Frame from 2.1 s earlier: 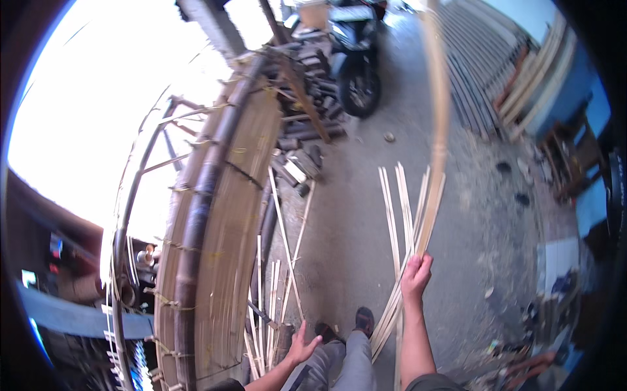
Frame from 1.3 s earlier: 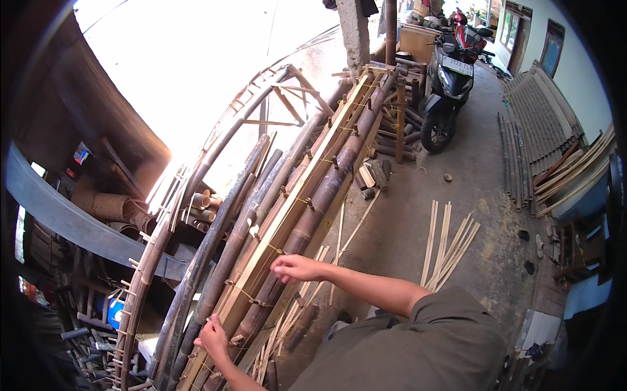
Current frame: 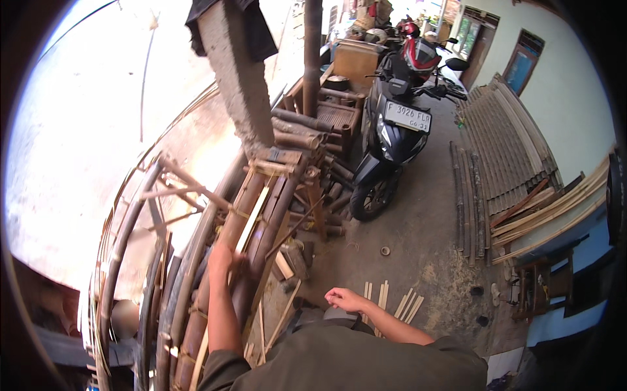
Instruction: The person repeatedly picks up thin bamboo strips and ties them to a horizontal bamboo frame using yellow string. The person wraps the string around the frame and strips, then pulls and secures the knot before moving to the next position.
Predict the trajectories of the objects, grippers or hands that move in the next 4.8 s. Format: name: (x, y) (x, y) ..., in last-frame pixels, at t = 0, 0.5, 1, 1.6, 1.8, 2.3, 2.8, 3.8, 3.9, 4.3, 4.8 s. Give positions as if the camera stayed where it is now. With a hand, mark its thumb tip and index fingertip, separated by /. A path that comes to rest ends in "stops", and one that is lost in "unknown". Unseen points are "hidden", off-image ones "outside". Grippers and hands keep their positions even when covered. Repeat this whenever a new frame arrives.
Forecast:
long thin bamboo strip: (215, 318) (208, 245) (211, 216) (213, 187) (213, 187) (239, 186) (242, 186) (208, 289) (206, 297) (200, 326) (197, 331)
yellow string: hidden (255, 223) (226, 256) (252, 218) (251, 224) (245, 216) stops
yellow string: hidden hidden (264, 168) (264, 168) (264, 168) (319, 157) (258, 175) (266, 182) (264, 173) stops
yellow string: hidden hidden hidden (223, 249) (223, 249) (223, 249) (223, 249) (244, 252) (247, 252) (255, 253) (237, 278)
left hand: (243, 254)/(232, 253) (250, 232)/(248, 236) (252, 229)/(249, 231) (229, 205)/(235, 208) (217, 213)/(216, 217) (271, 191)/(267, 193) (267, 184)/(269, 190) (229, 178)/(226, 184) (217, 191)/(210, 195) (236, 273)/(228, 271) (226, 274)/(229, 276)
right hand: (330, 296)/(327, 297) (287, 252)/(286, 255) (222, 240)/(221, 240) (275, 254)/(287, 255) (282, 251)/(293, 252) (259, 162)/(249, 168) (229, 171)/(233, 172) (299, 212)/(298, 209) (291, 238)/(281, 231) (237, 252)/(235, 256) (252, 302)/(266, 295)

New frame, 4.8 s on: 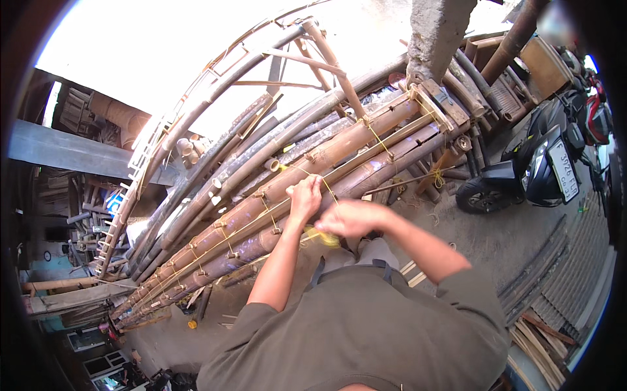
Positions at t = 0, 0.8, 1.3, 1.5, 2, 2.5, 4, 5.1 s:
long thin bamboo strip: (250, 225) (219, 244) (211, 251) (216, 245) (216, 245) (199, 258) (203, 251) (214, 244)
yellow string: (328, 195) (322, 173) stops
yellow string: (269, 212) (281, 220) (239, 250) (268, 223) (269, 212) stops
yellow string: hidden (195, 260) (195, 260) (195, 260) (195, 260) (195, 260) (169, 260) (198, 257)
left hand: (318, 178)/(320, 179) (272, 213)/(271, 211) (268, 212)/(273, 212) (259, 192)/(265, 197) (199, 150)/(202, 150) (241, 239)/(238, 230) (205, 253)/(207, 246) (196, 215)/(199, 213)
right hand: (325, 227)/(342, 229) (290, 220)/(284, 224) (258, 246)/(271, 242) (271, 258)/(282, 261) (363, 247)/(357, 247) (251, 250)/(243, 250) (184, 262)/(183, 267) (216, 289)/(219, 286)

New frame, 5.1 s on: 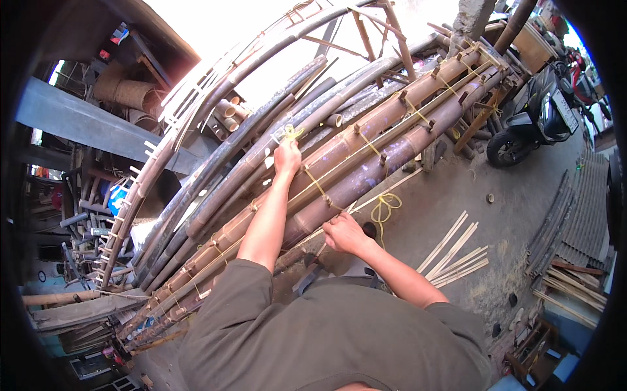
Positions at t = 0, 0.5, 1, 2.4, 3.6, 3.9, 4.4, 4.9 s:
long thin bamboo strip: (315, 182) (285, 198) (304, 189) (288, 200) (255, 228) (262, 220) (269, 216) (276, 204)
yellow string: hidden (246, 194) (269, 238) (263, 222) stops
yellow string: hidden (218, 258) (218, 258) (189, 266) (223, 254) stops
yellow string: hidden hidden hidden (195, 283) (193, 285) (150, 268) (184, 299) (197, 277)
left hand: (295, 142)/(295, 143) (271, 219)/(268, 209) (265, 216)/(269, 214) (229, 244)/(229, 238) (199, 266)/(198, 260) (207, 267)/(205, 260) (199, 268)/(202, 265) (193, 229)/(195, 226)
right hand: (326, 238)/(331, 233) (243, 219)/(241, 225) (256, 263)/(268, 266) (195, 254)/(203, 248) (219, 297)/(217, 294) (150, 285)/(157, 288) (195, 311)/(208, 309) (216, 309)/(222, 308)

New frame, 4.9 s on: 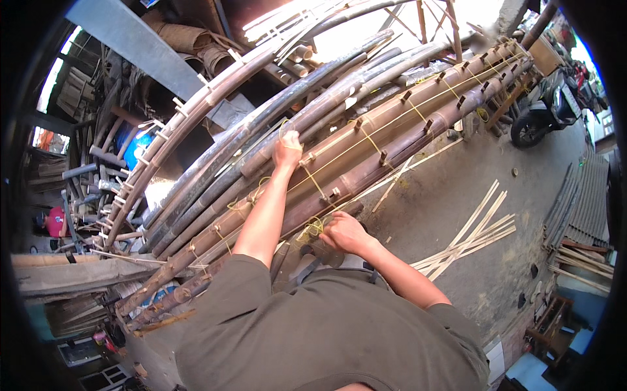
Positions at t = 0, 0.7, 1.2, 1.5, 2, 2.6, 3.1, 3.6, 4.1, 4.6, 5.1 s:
long thin bamboo strip: (418, 106) (412, 115) (412, 115) (410, 113) (409, 112) (406, 111) (406, 111) (384, 127) (373, 132) (365, 127) (334, 157)
yellow string: (263, 220) (264, 232) (256, 196) (255, 201) (226, 166) (263, 227) (264, 218) (256, 218) stops
yellow string: (226, 241) (226, 241) (226, 241) (226, 241) (226, 241) (226, 241) (226, 241) (222, 234) (227, 258) (230, 241) (227, 240)
left hand: (297, 135)/(297, 134) (274, 214)/(267, 207) (262, 211)/(265, 211) (263, 210)/(265, 211) (263, 211)/(266, 212) (256, 197)/(262, 200) (250, 166)/(248, 164) (241, 237)/(237, 230) (229, 234)/(232, 235) (215, 194)/(216, 192) (209, 256)/(209, 251)
right hand: (326, 235)/(332, 233) (286, 213)/(282, 220) (270, 196)/(257, 187) (265, 193)/(266, 189) (240, 181)/(261, 168) (265, 263)/(276, 267) (280, 260)/(287, 260) (227, 243)/(222, 250) (225, 280)/(242, 281) (227, 280)/(239, 275) (189, 263)/(188, 268)

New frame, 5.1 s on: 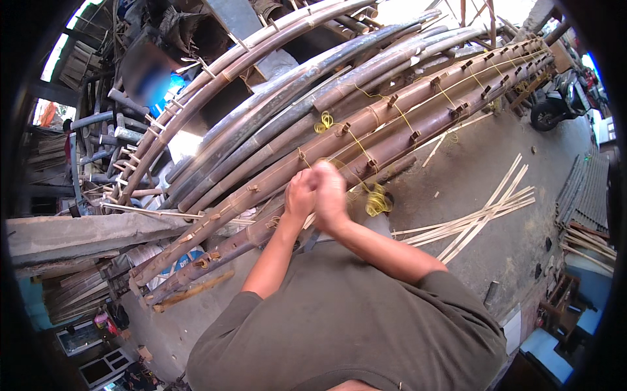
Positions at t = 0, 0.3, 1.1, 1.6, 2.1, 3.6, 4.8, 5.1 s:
long thin bamboo strip: hidden hidden hidden (482, 226) (464, 221) (489, 65) (545, 51) (545, 48)
yellow string: (343, 171) (269, 166) (306, 178) hidden hidden hidden hidden hidden
left hand: (313, 177)/(309, 172) (311, 170)/(312, 172) (294, 127)/(289, 129) (471, 180)/(472, 176) (465, 227)/(466, 223) (458, 73)/(448, 84) (534, 49)/(532, 47) (536, 50)/(535, 50)
right hand: (316, 168)/(308, 177) (284, 143)/(301, 133) (337, 227)/(340, 223) (460, 206)/(456, 206) (456, 215)/(458, 221) (546, 67)/(535, 58) (572, 71)/(566, 65) (555, 73)/(552, 75)

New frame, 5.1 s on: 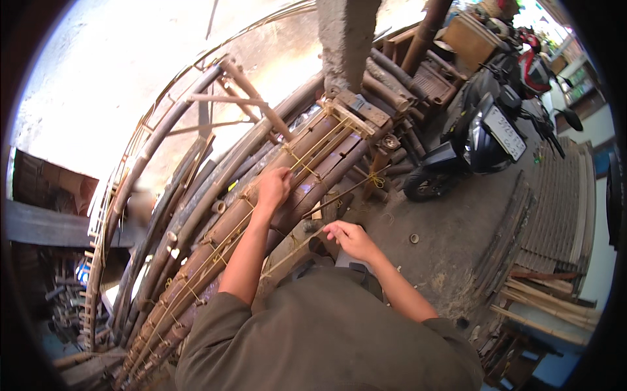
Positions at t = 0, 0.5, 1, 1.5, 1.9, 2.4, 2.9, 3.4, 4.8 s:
long thin bamboo strip: (218, 251) (229, 242) (227, 239) (225, 249) (267, 200) (256, 212) (245, 232) (211, 265) (177, 301)
yellow string: (303, 164) (285, 159) (314, 184) (296, 176) (303, 163) stops
yellow string: hidden (343, 119) (343, 119) (343, 119) (300, 109) (322, 104) (342, 128) (347, 121) (347, 121)
left hand: (292, 176)/(291, 175) (302, 176)/(299, 177) (300, 173)/(299, 175) (273, 144)/(268, 146) (348, 139)/(342, 136) (342, 141)/(341, 145) (303, 103)/(302, 108) (263, 224)/(257, 216) (222, 253)/(223, 254)
right hand: (332, 229)/(327, 231) (289, 165)/(285, 174) (318, 216)/(330, 219) (351, 191)/(345, 183) (316, 119)/(315, 130) (339, 119)/(352, 126) (370, 174)/(377, 179) (300, 215)/(291, 217) (259, 259)/(253, 261)

